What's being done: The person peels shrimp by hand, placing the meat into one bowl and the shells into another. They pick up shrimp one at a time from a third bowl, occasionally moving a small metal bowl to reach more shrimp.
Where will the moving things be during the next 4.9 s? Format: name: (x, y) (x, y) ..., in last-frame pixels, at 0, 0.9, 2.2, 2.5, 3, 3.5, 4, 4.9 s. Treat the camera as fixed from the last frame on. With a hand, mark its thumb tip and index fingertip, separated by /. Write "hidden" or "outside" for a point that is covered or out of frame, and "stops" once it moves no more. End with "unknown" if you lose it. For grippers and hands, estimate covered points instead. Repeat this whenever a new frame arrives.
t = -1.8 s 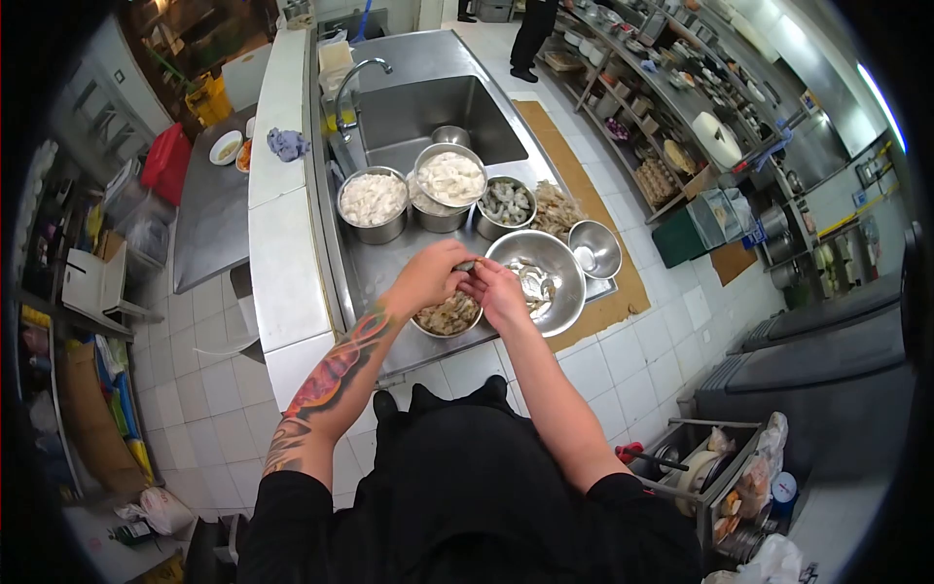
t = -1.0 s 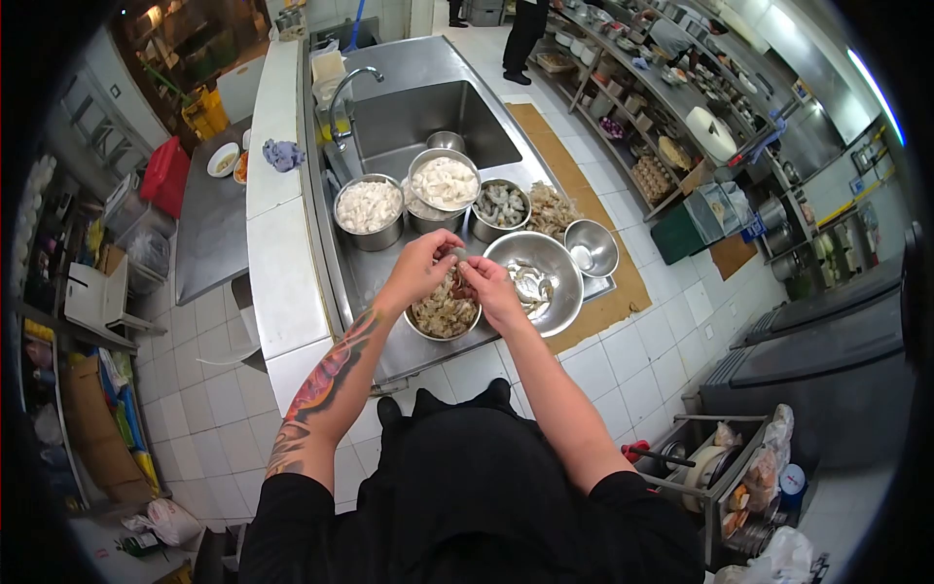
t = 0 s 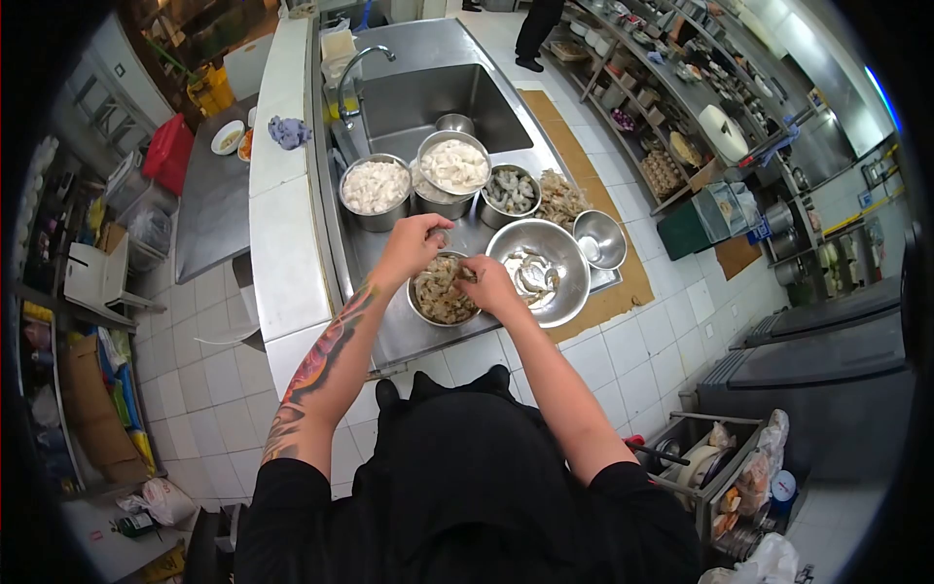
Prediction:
raw grey shrimp: (438, 237) (463, 245) (467, 244) (467, 240) (457, 240) (465, 243) (462, 242) (451, 232)
left hand: (441, 234)/(448, 224) (462, 240)/(464, 234) (464, 230)/(465, 222) (466, 240)/(468, 228) (455, 232)/(456, 224) (462, 236)/(464, 225) (455, 236)/(456, 229) (454, 227)/(454, 219)
right hand: (461, 265)/(464, 253) (471, 244)/(467, 238) (481, 234)/(475, 228) (476, 238)/(474, 233) (469, 249)/(462, 244) (477, 245)/(471, 253) (472, 248)/(471, 234) (461, 275)/(455, 273)

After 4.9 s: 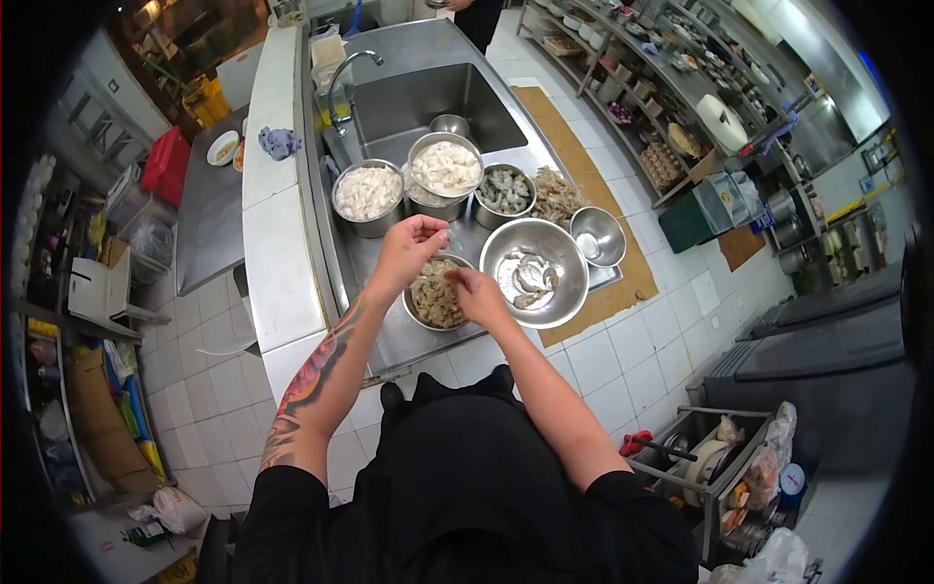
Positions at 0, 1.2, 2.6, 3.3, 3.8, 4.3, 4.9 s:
raw grey shrimp: (442, 237) (515, 192) hidden hidden hidden hidden hidden
raw grey shrimp: hidden hidden (474, 254) (461, 254) (464, 259) (443, 252) (452, 253)
left hand: (444, 231)/(445, 223) (457, 241)/(456, 228) (468, 260)/(473, 239) (452, 243)/(456, 236) (465, 259)/(470, 248) (434, 242)/(438, 235) (447, 241)/(447, 237)
right hand: (456, 278)/(450, 277) (524, 192)/(524, 191) (477, 251)/(478, 239) (471, 259)/(466, 264) (471, 265)/(470, 263) (456, 263)/(458, 254) (455, 247)/(447, 246)

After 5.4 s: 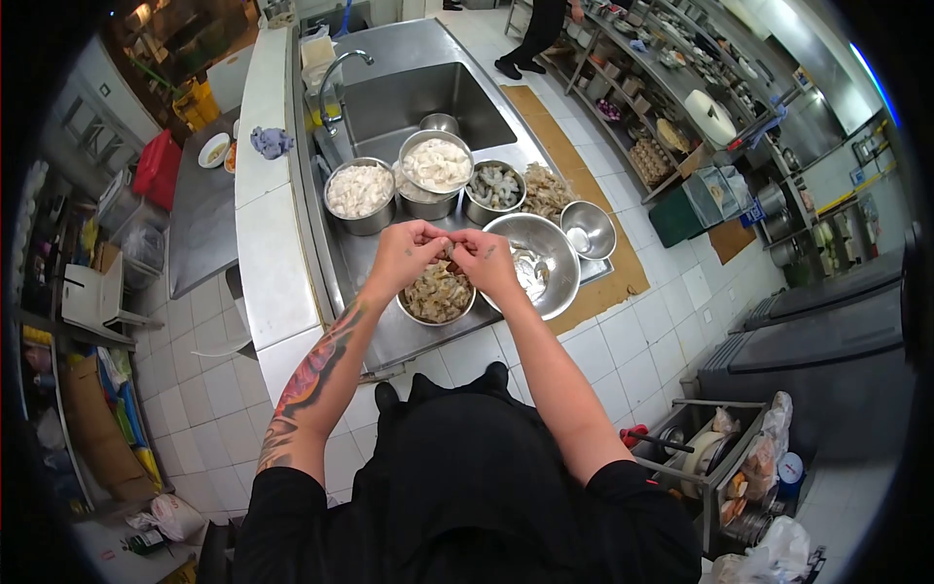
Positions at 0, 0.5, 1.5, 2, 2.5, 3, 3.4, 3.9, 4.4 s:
raw grey shrimp: (447, 245) (452, 238) (446, 237) (429, 230) (444, 245) (435, 238) (494, 181) hidden hidden
raw grey shrimp: hidden hidden hidden (516, 291) (516, 291) (516, 291) (516, 291) (504, 286) (500, 277)
left hand: (445, 237)/(445, 233) (449, 236)/(449, 228) (441, 228)/(441, 221) (430, 227)/(432, 221) (444, 235)/(439, 232) (438, 231)/(441, 223) (442, 243)/(448, 213) (442, 254)/(451, 229) (449, 260)/(458, 241)
right hand: (454, 242)/(448, 237) (459, 235)/(454, 230) (453, 236)/(448, 245) (456, 260)/(454, 254) (452, 240)/(449, 236) (452, 260)/(444, 255) (503, 181)/(504, 175) (512, 286)/(514, 285) (502, 267)/(501, 273)

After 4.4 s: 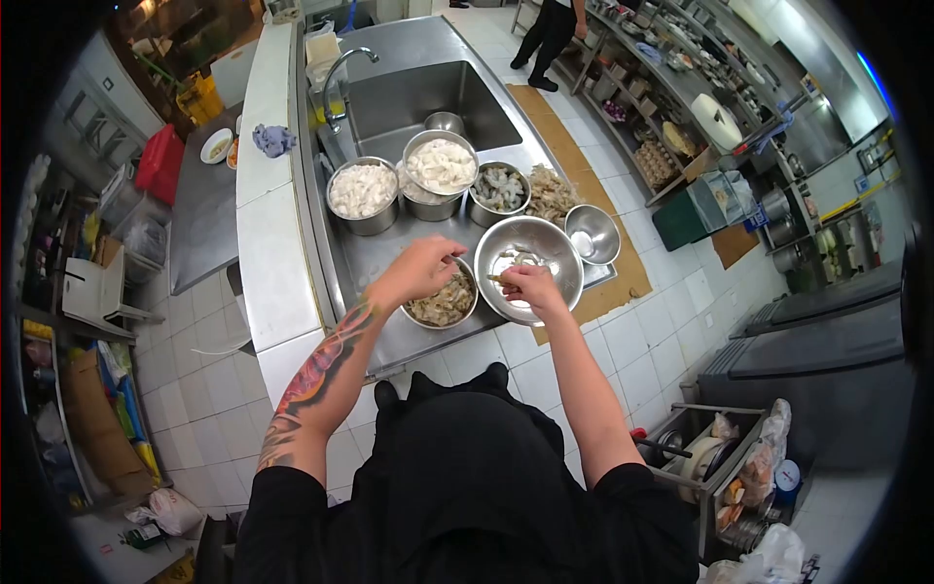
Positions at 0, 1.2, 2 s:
raw grey shrimp: (504, 282) (464, 278) (441, 260)
left hand: (452, 263)/(462, 244) (435, 258)/(443, 239) (443, 248)/(451, 238)
right hand: (505, 270)/(504, 276) (476, 270)/(475, 258) (456, 249)/(449, 245)

